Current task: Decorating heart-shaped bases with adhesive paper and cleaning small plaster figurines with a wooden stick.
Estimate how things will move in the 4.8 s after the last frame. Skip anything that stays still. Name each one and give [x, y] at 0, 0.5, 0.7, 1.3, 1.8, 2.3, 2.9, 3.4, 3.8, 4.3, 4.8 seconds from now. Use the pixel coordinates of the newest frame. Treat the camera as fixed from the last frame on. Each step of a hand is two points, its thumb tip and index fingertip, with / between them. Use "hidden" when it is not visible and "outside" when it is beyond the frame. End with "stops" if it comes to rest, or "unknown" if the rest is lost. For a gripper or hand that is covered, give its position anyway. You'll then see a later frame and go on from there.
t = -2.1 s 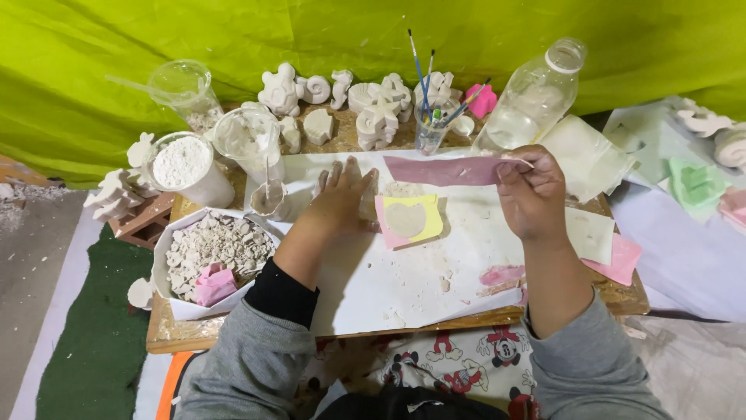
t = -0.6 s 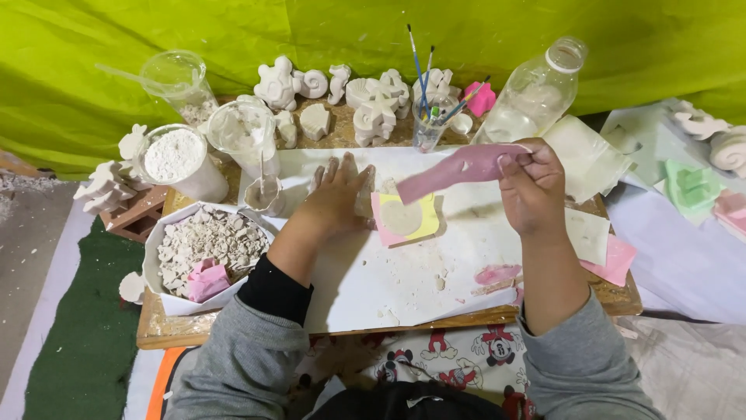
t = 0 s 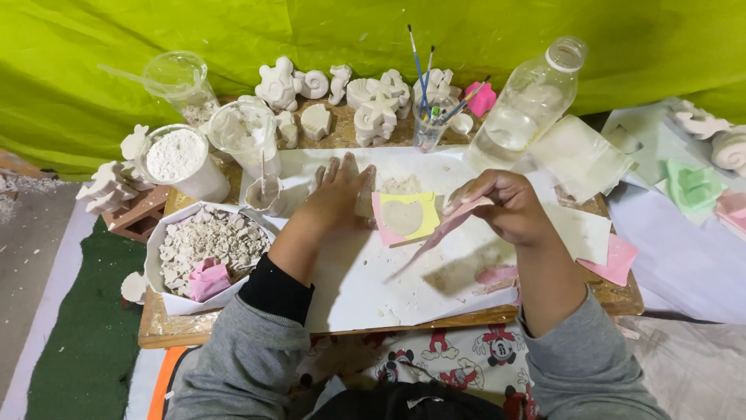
pink rectangular sheet: [449, 224] [450, 205] [453, 173] [444, 228] [444, 208] [446, 177] [460, 216] [450, 218] [455, 231] [452, 197] [464, 185]
right hand: [465, 209]/[468, 203] [481, 186]/[483, 179] [495, 169]/[499, 163] [471, 201]/[474, 196] [480, 186]/[482, 178] [490, 166]/[492, 161] [480, 195]/[481, 189] [477, 193]/[476, 188] [472, 207]/[469, 200] [486, 177]/[491, 168] [495, 168]/[501, 163]

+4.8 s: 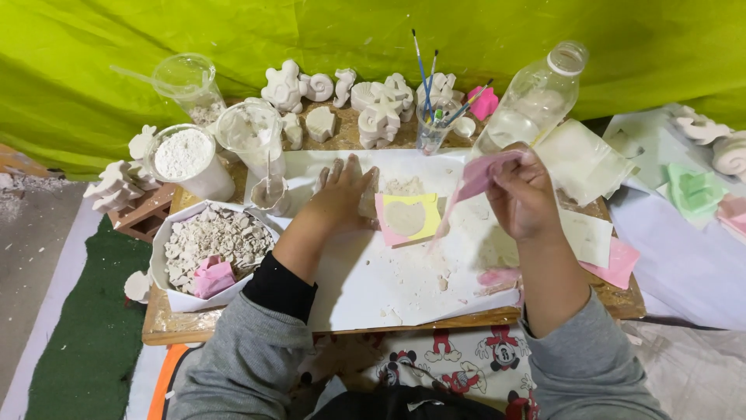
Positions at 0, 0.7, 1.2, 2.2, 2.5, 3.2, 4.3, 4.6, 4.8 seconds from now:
pink rectangular sheet: [466, 187] [471, 222] [451, 213] [446, 174] [457, 200] [456, 220] [448, 189] [463, 167] [451, 210]
left hand: [375, 227]/[375, 171] [375, 225]/[374, 171] [375, 227]/[375, 172] [378, 226]/[375, 172] [378, 227]/[375, 172] [377, 234]/[375, 165] [367, 188]/[375, 180] [374, 194]/[379, 194] [374, 195]/[380, 197]
right hand: [497, 170]/[503, 164] [489, 205]/[498, 195] [483, 194]/[491, 187] [504, 161]/[513, 160] [493, 182]/[498, 174] [471, 201]/[477, 195] [488, 173]/[500, 166] [511, 154]/[525, 149] [483, 183]/[493, 174]

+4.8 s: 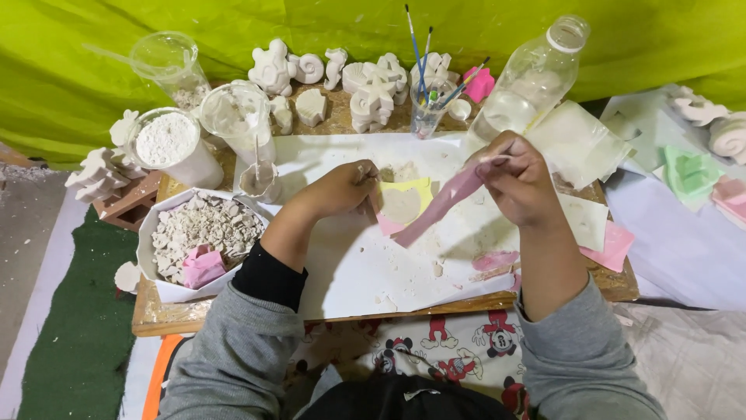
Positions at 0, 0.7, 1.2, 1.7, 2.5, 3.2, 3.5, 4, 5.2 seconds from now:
pink rectangular sheet: [448, 197] [459, 165] [554, 123] [527, 210] [518, 201] [525, 200] [519, 202] stops
yellow mold with plaster on pink backing: [402, 204] [413, 206] [434, 202] [447, 198] [466, 196] [475, 197] [465, 198] stops
green flexible mold: [690, 174] [690, 174] [690, 174] [690, 174] [690, 174] [690, 174] [690, 174] [690, 174] [667, 160]
left hand: [369, 181]/[376, 184] [383, 204]/[388, 203] [410, 207]/[410, 207] [421, 214]/[430, 204] [435, 226]/[447, 204] [450, 224]/[454, 205] [452, 221]/[456, 201] [447, 223]/[450, 201] [434, 215]/[446, 209]
right hand: [481, 169]/[491, 160] [493, 154]/[507, 147] [610, 143]/[629, 153] [542, 241]/[531, 238] [518, 244]/[509, 234] [530, 252]/[514, 233] [595, 226]/[600, 213] [662, 178]/[722, 156] [662, 186]/[670, 172]

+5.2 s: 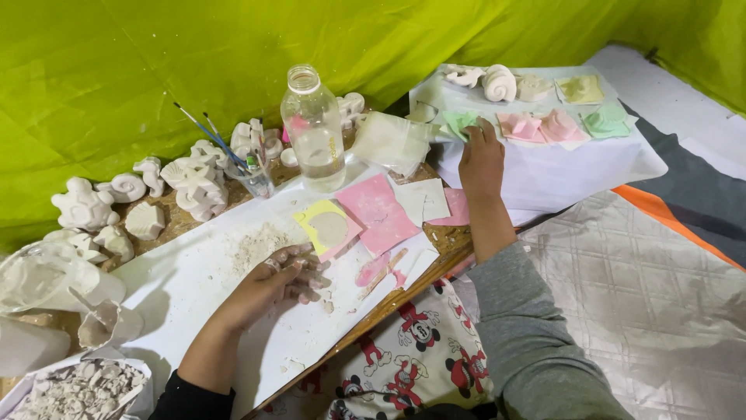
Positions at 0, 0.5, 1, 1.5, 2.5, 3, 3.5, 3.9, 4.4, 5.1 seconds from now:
green flexible mold: [460, 124] [381, 146] [233, 248] [247, 248] [219, 255] [228, 247] [212, 248] [213, 239] [219, 242] [209, 248]
white paper square: hidden [398, 166] [266, 267] [258, 289] [405, 221] [393, 242] [398, 236] stops
small plaster figurine: hidden hidden hidden hidden [223, 268] [232, 257] [221, 258] [224, 249] [228, 252] [221, 257]
left hand: [299, 265]/[312, 251] [245, 263]/[258, 245] [217, 266]/[237, 249] [224, 263]/[234, 244] [195, 252]/[211, 248] [202, 247]/[210, 234] [203, 248]/[204, 230] [194, 241]/[196, 225] [192, 244]/[196, 226] [178, 251]/[183, 235]
right hand: [469, 143]/[467, 131] [412, 180]/[418, 170] [276, 267]/[289, 249] [281, 288]/[297, 286] [425, 231]/[411, 244] [405, 249]/[390, 235] [228, 214]/[234, 207] [245, 208]/[252, 206] [248, 207]/[251, 206] [246, 206]/[245, 207]

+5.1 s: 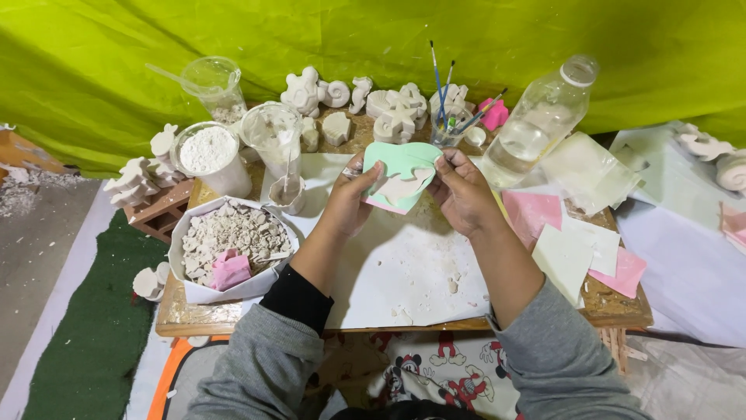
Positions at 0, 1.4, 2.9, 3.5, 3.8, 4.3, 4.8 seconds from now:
green flexible mold: [400, 174] [409, 168] [408, 167] [399, 164] [397, 164] [385, 162] [386, 160]
left hand: [383, 163]/[387, 153] [385, 159]/[387, 166] [383, 156]/[387, 162] [391, 160]/[388, 151] [402, 170]/[390, 156] [388, 165]/[381, 154] [384, 161]/[376, 164]
right hand: [440, 157]/[436, 157] [451, 151]/[452, 149] [448, 150]/[446, 151] [415, 171]/[424, 150] [413, 172]/[424, 148] [415, 175]/[421, 167] [416, 172]/[421, 169]

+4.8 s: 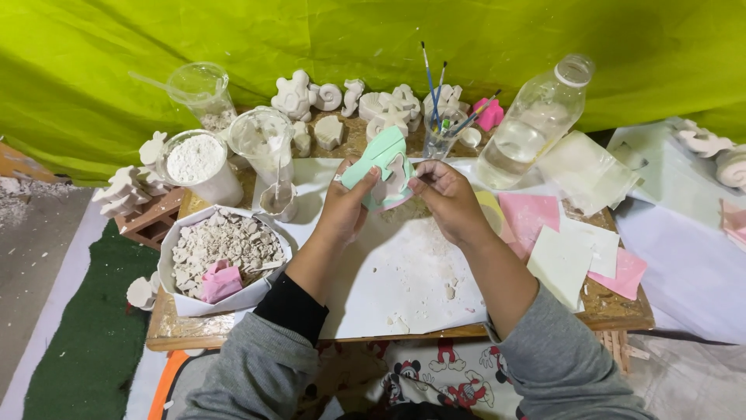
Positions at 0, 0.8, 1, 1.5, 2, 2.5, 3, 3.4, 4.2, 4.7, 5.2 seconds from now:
green flexible mold: [379, 167] [378, 167] [374, 162] [378, 165] [380, 165] [383, 164] [382, 165] [379, 168] [388, 166] [397, 181] [403, 178]
small plaster figurine: [392, 178] [390, 174] [385, 168] [387, 170] [388, 169] [391, 169] [390, 171] [388, 174] [386, 172] [366, 187] [373, 185]
left hand: [377, 168]/[368, 171] [373, 165]/[367, 169] [374, 159]/[365, 160] [367, 162]/[363, 160] [366, 162]/[364, 160] [369, 161]/[368, 159] [375, 163]/[374, 162] [374, 165]/[373, 161] [377, 171]/[379, 161] [348, 157]/[394, 165] [386, 173]/[388, 176]
right hand: [409, 178]/[415, 174] [415, 170]/[417, 167] [399, 181]/[406, 172] [412, 172]/[414, 173] [414, 174]/[415, 175] [417, 174]/[418, 173] [414, 171]/[415, 174] [408, 173]/[409, 175] [421, 168]/[420, 167] stops

